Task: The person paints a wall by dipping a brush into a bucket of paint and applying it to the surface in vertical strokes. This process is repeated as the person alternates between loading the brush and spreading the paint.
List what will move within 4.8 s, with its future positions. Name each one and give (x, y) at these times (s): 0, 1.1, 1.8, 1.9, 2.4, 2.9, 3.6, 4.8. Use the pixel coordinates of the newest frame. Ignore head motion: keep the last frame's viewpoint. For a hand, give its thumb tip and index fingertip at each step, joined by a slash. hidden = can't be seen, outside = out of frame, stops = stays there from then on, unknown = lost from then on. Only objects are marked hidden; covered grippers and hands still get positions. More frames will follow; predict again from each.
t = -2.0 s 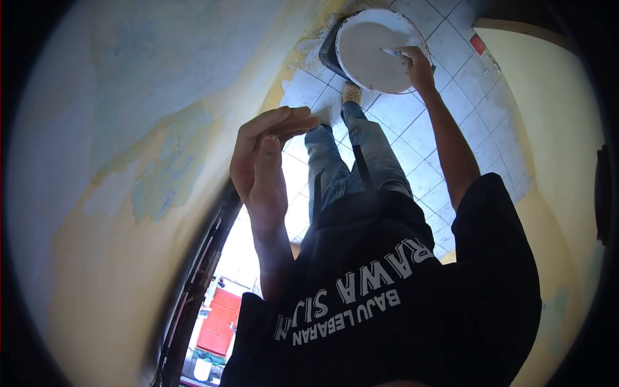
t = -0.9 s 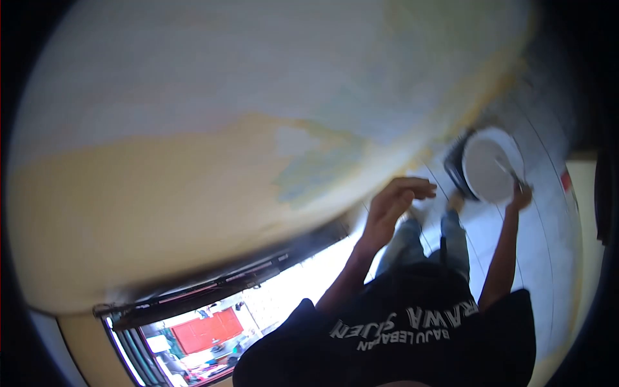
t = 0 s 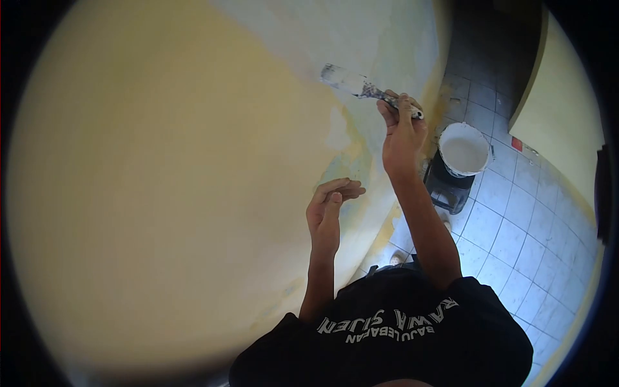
paint brush: (369, 90) (368, 106) (375, 110) (386, 129) (351, 64) (457, 141) (428, 184) (430, 130)
left hand: (336, 193)/(345, 180) (324, 192)/(332, 180) (325, 193)/(332, 180) (324, 193)/(332, 180) (331, 183)/(339, 168) (330, 187)/(337, 174) (337, 234)/(346, 227) (299, 216)/(308, 203)
right hand: (405, 98)/(401, 96) (395, 107)/(395, 109) (395, 108)/(396, 111) (402, 122)/(405, 126) (381, 57)/(384, 62) (466, 134)/(467, 136) (424, 183)/(423, 178) (452, 127)/(444, 130)

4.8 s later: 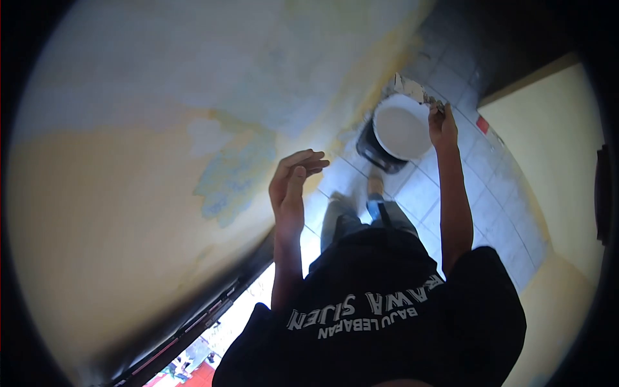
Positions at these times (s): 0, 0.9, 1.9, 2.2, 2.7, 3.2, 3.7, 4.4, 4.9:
paint brush: (426, 97) (188, 136) (207, 173) (133, 196) (220, 173) (232, 169) (137, 189) (424, 106) (409, 127)
left hand: (302, 167)/(311, 153) (190, 226)/(197, 211) (198, 257)/(203, 244) (201, 256)/(206, 245) (204, 255)/(210, 243) (211, 252)/(216, 238) (232, 240)/(239, 222) (339, 112)/(345, 105) (349, 134)/(355, 135)
right hand: (447, 104)/(439, 103) (226, 148)/(221, 145) (234, 178)/(229, 173) (146, 203)/(149, 195) (240, 172)/(238, 172) (268, 166)/(261, 167) (181, 193)/(172, 182) (427, 95)/(429, 97) (402, 121)/(402, 120)

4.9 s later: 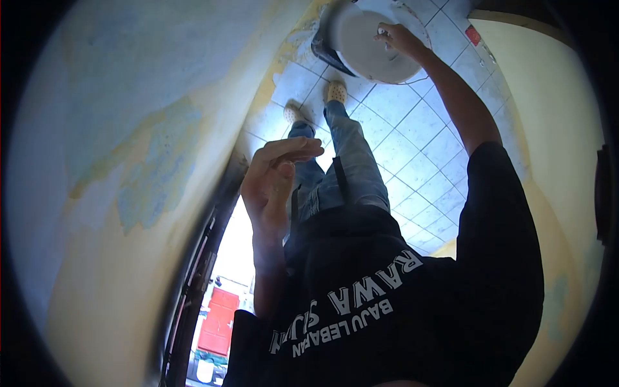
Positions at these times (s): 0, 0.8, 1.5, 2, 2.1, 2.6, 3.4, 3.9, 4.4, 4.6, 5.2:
paint brush: (387, 44) (419, 48) (130, 216) (180, 177) (154, 197) (144, 180) (152, 369) (153, 224) (256, 102) (159, 98) (285, 72)
left hand: (288, 165)/(302, 139) (253, 251)/(261, 216) (172, 304)/(170, 290) (178, 280)/(177, 268) (188, 282)/(188, 270) (185, 277)/(184, 261) (191, 307)/(185, 295) (184, 294)/(180, 288) (176, 269)/(174, 255) (177, 264)/(175, 251) (179, 262)/(177, 248)
right hand: (376, 36)/(376, 32) (445, 38)/(437, 43) (214, 239)/(178, 214) (221, 189)/(214, 174) (216, 208)/(206, 191) (210, 180)/(187, 159) outside/(211, 386) (210, 247)/(194, 218) (288, 91)/(282, 81) (206, 101)/(202, 77) (313, 61)/(310, 53)

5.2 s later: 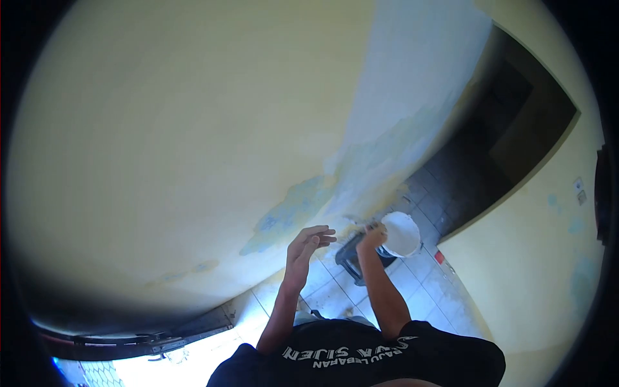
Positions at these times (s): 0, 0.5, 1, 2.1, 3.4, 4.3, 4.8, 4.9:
paint brush: (363, 225) (403, 224) (450, 212) hidden hidden (450, 215) (413, 228) (408, 228)
left hand: (317, 238)/(327, 229) (360, 238)/(365, 230) (426, 239)/(428, 233) (393, 134)/(395, 126) (482, 189)/(479, 177) (437, 232)/(437, 227) (400, 213)/(401, 212) (395, 210)/(396, 209)
right hand: (381, 222)/(378, 220) (420, 223)/(413, 221) (463, 216)/(457, 212) unknown

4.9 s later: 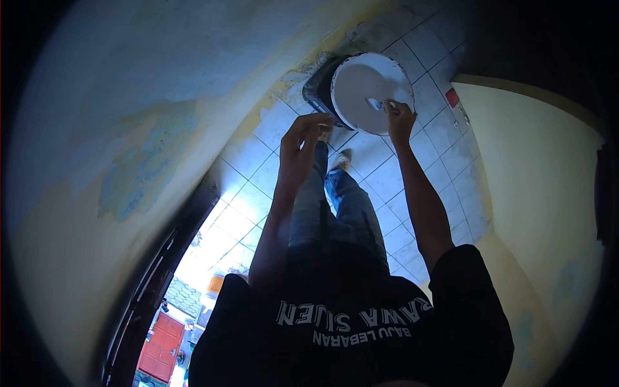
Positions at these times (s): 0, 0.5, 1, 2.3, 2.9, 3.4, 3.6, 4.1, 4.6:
paint brush: (383, 104) (374, 101) (382, 99) (412, 107) (415, 160) (195, 176) (179, 138) (191, 140) (214, 130)
left hand: (318, 126)/(326, 116) (304, 108)/(314, 101) (311, 104)/(320, 97) (301, 139)/(313, 125) (279, 272)/(291, 256) (156, 302)/(161, 291) (141, 283)/(145, 274) (140, 242)/(148, 233) (138, 253)/(148, 246)
right hand: (386, 103)/(388, 101) (376, 101)/(381, 100) (386, 94)/(385, 94) (442, 119)/(428, 115) (425, 189)/(419, 171) (247, 193)/(234, 179) (229, 160)/(219, 148) (218, 148)/(210, 138) (241, 133)/(231, 126)

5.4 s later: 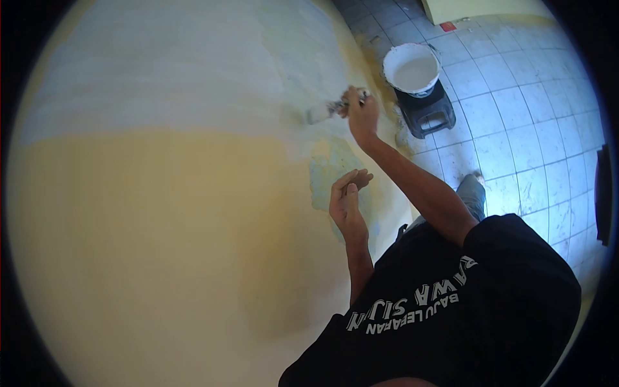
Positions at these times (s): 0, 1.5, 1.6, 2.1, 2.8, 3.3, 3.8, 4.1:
paint brush: (337, 106) (350, 123) (357, 119) (362, 131) (463, 3) (427, 40) (434, 43) (433, 33)
left hand: (353, 185)/(355, 171) (365, 177)/(369, 167) (367, 173)/(371, 163) (377, 129)/(382, 120) outside (420, 51)/(422, 55) (422, 57)/(424, 57) (422, 59)/(423, 57)
right hand: (350, 88)/(346, 97) (367, 109)/(360, 117) (374, 107)/(367, 115) (378, 114)/(372, 122) outside (416, 38)/(418, 40) (418, 39)/(420, 41) (420, 14)/(424, 22)

